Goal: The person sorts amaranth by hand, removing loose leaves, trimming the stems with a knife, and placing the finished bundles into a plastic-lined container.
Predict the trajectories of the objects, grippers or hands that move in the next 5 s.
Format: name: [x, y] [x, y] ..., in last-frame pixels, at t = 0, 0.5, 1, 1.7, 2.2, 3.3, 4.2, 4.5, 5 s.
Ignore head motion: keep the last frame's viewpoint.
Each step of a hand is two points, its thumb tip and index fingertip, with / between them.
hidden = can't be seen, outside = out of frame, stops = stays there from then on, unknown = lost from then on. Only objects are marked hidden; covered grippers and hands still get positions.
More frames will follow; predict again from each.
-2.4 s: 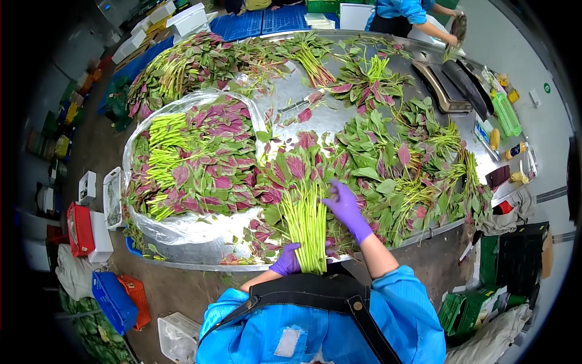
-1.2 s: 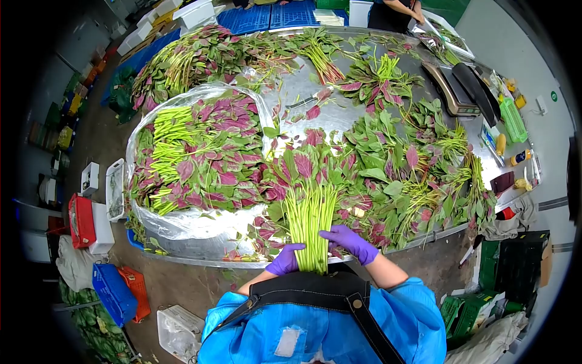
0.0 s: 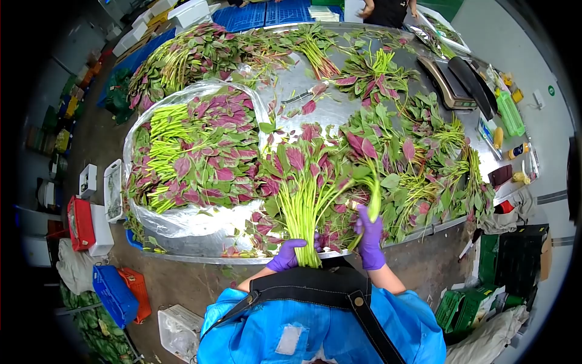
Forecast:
red-green amaranth bunch: [303, 198] [302, 199] [304, 198] [305, 198] [295, 196] [280, 195] [292, 197] [284, 196] [269, 191]
leafy amaranth bundle: [369, 177] [341, 186] [336, 184] [335, 184] [382, 161] [370, 186] [320, 195] [338, 186] [380, 158]
left hand: [305, 243]/[317, 232] [308, 244]/[320, 230] [313, 244]/[323, 235] [318, 244]/[326, 233] [297, 244]/[309, 227] [286, 242]/[294, 226] [303, 245]/[313, 234] [295, 244]/[305, 229] [278, 246]/[286, 227]
right hand: [359, 210]/[357, 209] [330, 216]/[331, 214] [321, 223]/[326, 218] [321, 225]/[325, 220] [386, 204]/[387, 197] [393, 231]/[381, 222] [314, 238]/[311, 223] [355, 230]/[349, 213] [397, 205]/[391, 197]

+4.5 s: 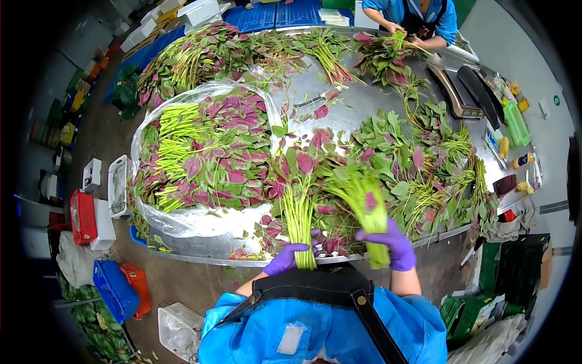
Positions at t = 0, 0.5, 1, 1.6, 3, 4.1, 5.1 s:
red-green amaranth bunch: [296, 200] [283, 196] [289, 163] [300, 159] [305, 189] [272, 177] [288, 164]
leafy amaranth bundle: [359, 196] [399, 170] [408, 75] [377, 77] [463, 79] stops
small amaranth bundle: hidden hidden hidden hidden [333, 183] [389, 134] [376, 83]
left hand: [306, 249]/[316, 233] [290, 250]/[299, 232] [318, 229]/[324, 212] [333, 202]/[331, 189] [324, 223]/[325, 227] [283, 205]/[289, 205] [308, 189]/[313, 186]
right hand: [367, 237]/[362, 220] [408, 213]/[402, 205] [431, 104]/[429, 105] [397, 118]/[394, 109] [327, 232]/[321, 232] [411, 164]/[406, 159] [394, 102]/[398, 89]

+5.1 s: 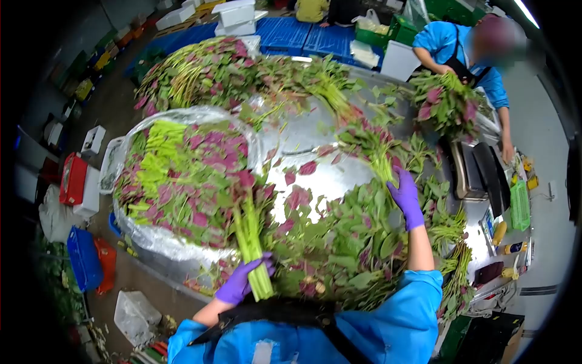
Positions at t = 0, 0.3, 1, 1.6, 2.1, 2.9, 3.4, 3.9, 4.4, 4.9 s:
red-green amaranth bunch: [247, 227] [263, 237] [272, 241] [322, 247] [279, 257] [277, 269] [270, 259] [271, 256] [272, 257] [266, 257]
small amaranth bundle: [375, 153] [382, 166] stops
left hand: [258, 260]/[268, 255] [272, 278]/[279, 266] [234, 275]/[245, 276] [207, 268]/[218, 265] [265, 302]/[270, 303] [262, 305]/[275, 305] [263, 303]/[275, 299] [259, 299]/[274, 304] [255, 291]/[270, 290] [248, 287]/[268, 292]
right hand: [387, 182]/[397, 167] [266, 292]/[257, 290] [294, 293]/[295, 291] [331, 284]/[329, 282] [274, 314]/[279, 310] [253, 316]/[256, 303] [275, 278]/[282, 264] [273, 273]/[278, 268] [285, 262]/[294, 261] [267, 277]/[272, 265]

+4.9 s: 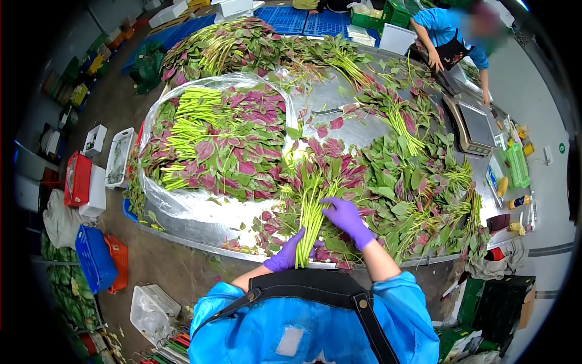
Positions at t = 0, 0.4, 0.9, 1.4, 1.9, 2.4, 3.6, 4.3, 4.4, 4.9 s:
red-green amaranth bunch: [316, 197] [316, 196] [321, 197] [365, 122] [385, 108] [396, 109] stops
thick long-stemmed amaranth bunch: hidden hidden hidden hidden hidden hidden [204, 97] [207, 95] [212, 96] [255, 55]
left hand: [302, 227]/[319, 233] [304, 227]/[320, 232] [322, 236]/[326, 227] [364, 217]/[360, 196] [344, 207]/[341, 200] [307, 203]/[306, 197] [194, 146]/[197, 137] [215, 107]/[214, 93] [217, 108]/[216, 93] [225, 115]/[220, 103]
right hand: [322, 211]/[323, 201] [309, 200]/[316, 195] [330, 243]/[331, 227] [379, 135]/[378, 133] [399, 134]/[402, 127] [329, 134]/[323, 116] [212, 107]/[207, 82] [214, 107]/[207, 87] [215, 110]/[210, 88] [258, 49]/[271, 30]

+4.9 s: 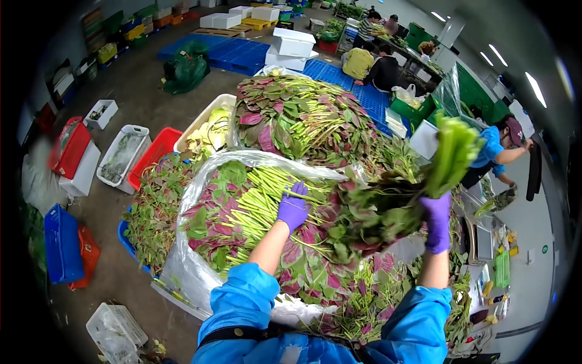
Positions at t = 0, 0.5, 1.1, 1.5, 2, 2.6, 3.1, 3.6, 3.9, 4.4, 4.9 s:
thick long-stemmed amaranth bunch: [409, 196] [372, 303] [381, 331] [365, 325] [363, 325] [369, 335] [402, 315] [372, 310] [378, 316] [374, 325] [375, 344]
knife with pale handle: hidden hidden hidden [409, 328] [391, 320] [382, 322] [390, 326] [398, 329] stops
left hand: [308, 207]/[304, 189] [364, 309]/[369, 274] [389, 331]/[393, 310] [380, 326]/[385, 313] [378, 325]/[380, 314] [381, 334]/[382, 321] [432, 282]/[432, 270] [359, 328]/[362, 325] [366, 331]/[369, 328] [356, 345]/[365, 325] [367, 360]/[371, 339]
right hand: [420, 197]/[432, 178] [371, 319]/[367, 295] [393, 311]/[397, 301] [407, 322]/[404, 312] [389, 330]/[387, 321] [378, 320]/[378, 320] [393, 343]/[385, 315] [384, 327]/[369, 319] [394, 329]/[377, 328] [369, 362]/[357, 345] [379, 339]/[375, 332]

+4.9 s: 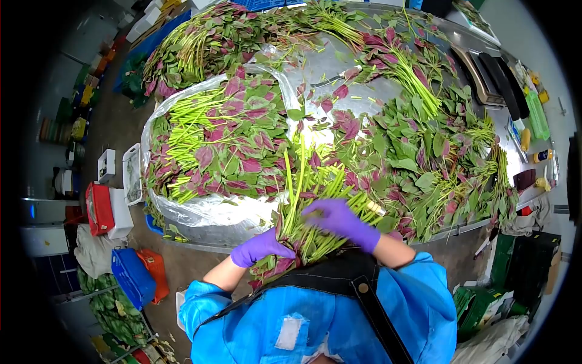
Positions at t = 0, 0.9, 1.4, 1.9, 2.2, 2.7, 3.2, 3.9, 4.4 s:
right hand: [308, 224]/[308, 215] [322, 227]/[321, 200] [329, 188]/[332, 176] [316, 208]/[316, 202] [310, 203]/[309, 194] [311, 197]/[309, 158] [313, 173]/[314, 148] [321, 189]/[323, 186] [327, 180]/[327, 171]

